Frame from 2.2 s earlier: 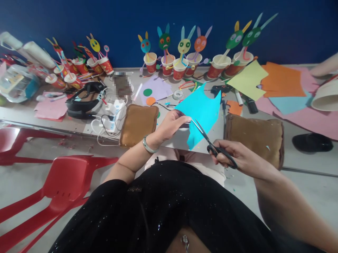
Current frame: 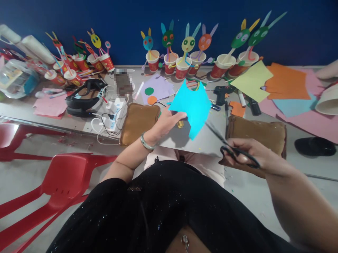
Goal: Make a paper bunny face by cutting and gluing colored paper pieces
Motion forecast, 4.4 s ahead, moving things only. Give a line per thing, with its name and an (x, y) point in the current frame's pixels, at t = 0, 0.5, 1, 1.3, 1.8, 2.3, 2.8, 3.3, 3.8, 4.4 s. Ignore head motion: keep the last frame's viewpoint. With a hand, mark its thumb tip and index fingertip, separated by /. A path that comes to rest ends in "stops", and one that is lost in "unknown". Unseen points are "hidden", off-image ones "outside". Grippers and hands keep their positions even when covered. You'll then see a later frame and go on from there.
black-handled scissors: hidden (275, 113) (271, 109) (261, 119) (230, 131) (206, 142) (205, 137) stops
bright blue paper sheet: (192, 107) (206, 120) (207, 108) (207, 117) (182, 97) (182, 96) (181, 98) (181, 99) (182, 100) (182, 103)
left hand: (190, 112)/(181, 115) (194, 123)/(199, 123) (224, 155)/(211, 152) (216, 148)/(203, 130) (188, 111)/(176, 127) (188, 108)/(178, 119) (184, 111)/(182, 118) (186, 112)/(181, 120) (187, 114)/(182, 124) (188, 117)/(183, 127)

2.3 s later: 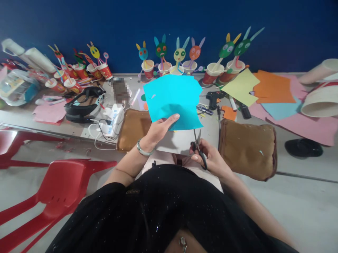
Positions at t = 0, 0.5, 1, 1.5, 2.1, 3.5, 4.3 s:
black-handled scissors: (198, 145) (196, 140) (195, 141) (195, 140) (195, 140) (195, 141) (190, 145)
bright blue paper sheet: (173, 102) (173, 104) (172, 105) (174, 106) (174, 109) (178, 118) (181, 112)
left hand: (180, 114)/(171, 124) (177, 117)/(175, 122) (178, 117)/(174, 124) (179, 119)/(175, 129) (181, 121)/(176, 131) (180, 136)/(178, 121) (182, 107)/(182, 107)
right hand: (188, 156)/(192, 150) (186, 153)/(193, 149) (186, 151)/(195, 151) (187, 149)/(193, 150) (188, 146)/(194, 150) (185, 142)/(194, 149) (184, 153)/(194, 154)

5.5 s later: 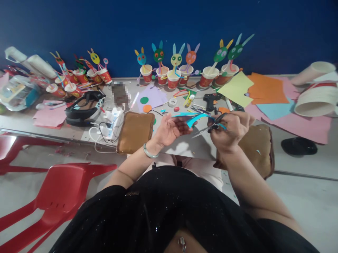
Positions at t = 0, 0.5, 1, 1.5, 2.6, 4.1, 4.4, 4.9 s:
black-handled scissors: (212, 126) (214, 129) hidden hidden (216, 118) (244, 122) stops
bright blue paper sheet: (191, 115) (197, 118) hidden hidden (263, 117) stops
small blue paper strip: (194, 121) (186, 132) (188, 121) (179, 122) (186, 141) stops
left hand: (174, 108)/(187, 119) (195, 127)/(189, 125) (188, 125)/(188, 119) (185, 126)/(181, 123) (187, 141)/(186, 142) (182, 150)/(183, 142) (190, 155)/(184, 140) (190, 156)/(184, 140)

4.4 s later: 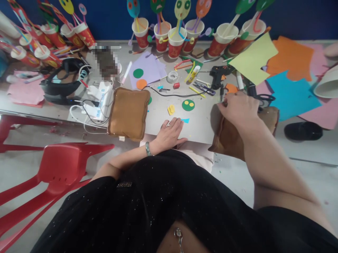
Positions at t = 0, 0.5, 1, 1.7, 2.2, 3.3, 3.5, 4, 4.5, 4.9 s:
black and white pen: (222, 93) (221, 92) (218, 99) (229, 104) (233, 112) (240, 93) (220, 101) (221, 98) (180, 69) (185, 70)
right hand: (217, 103)/(224, 101) (217, 105)/(218, 100) (215, 104)/(219, 96) (220, 114)/(226, 105) (216, 114)/(222, 114) (227, 92)/(221, 92) (214, 103)/(207, 96) (212, 104)/(208, 99) (172, 77)/(173, 76) (172, 76)/(175, 76)

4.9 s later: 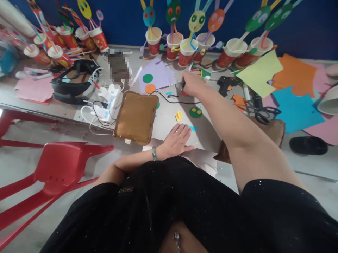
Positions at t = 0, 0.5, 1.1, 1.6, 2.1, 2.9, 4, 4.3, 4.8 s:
black and white pen: (194, 79) (208, 102) (214, 125) stops
small clear tape roll: (180, 85) (194, 107) (200, 131) stops
left hand: (195, 146)/(190, 129) (194, 151)/(193, 132) (189, 155)/(191, 137) (188, 155)/(189, 138) (189, 155)/(190, 139) (190, 154)/(190, 139) (189, 153)/(190, 139) (189, 153)/(190, 139) (196, 154)/(198, 136)
right hand: (180, 83)/(183, 83) (192, 113)/(201, 103) (199, 137)/(205, 130) (198, 138)/(202, 131) stops

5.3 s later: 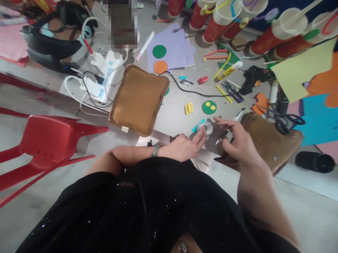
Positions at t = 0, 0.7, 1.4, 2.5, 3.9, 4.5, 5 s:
black and white pen: (230, 128) (230, 97) (202, 112) (193, 115) (217, 111) (220, 112) (221, 113)
left hand: (197, 150)/(206, 135) (196, 147)/(205, 134) (197, 143)/(205, 133) (196, 142)/(206, 132) stops
right hand: (219, 138)/(215, 124) (205, 112)/(240, 67) (190, 121)/(198, 126) (187, 122)/(197, 126) (206, 113)/(209, 116) (210, 113)/(214, 118) (212, 113)/(215, 118)

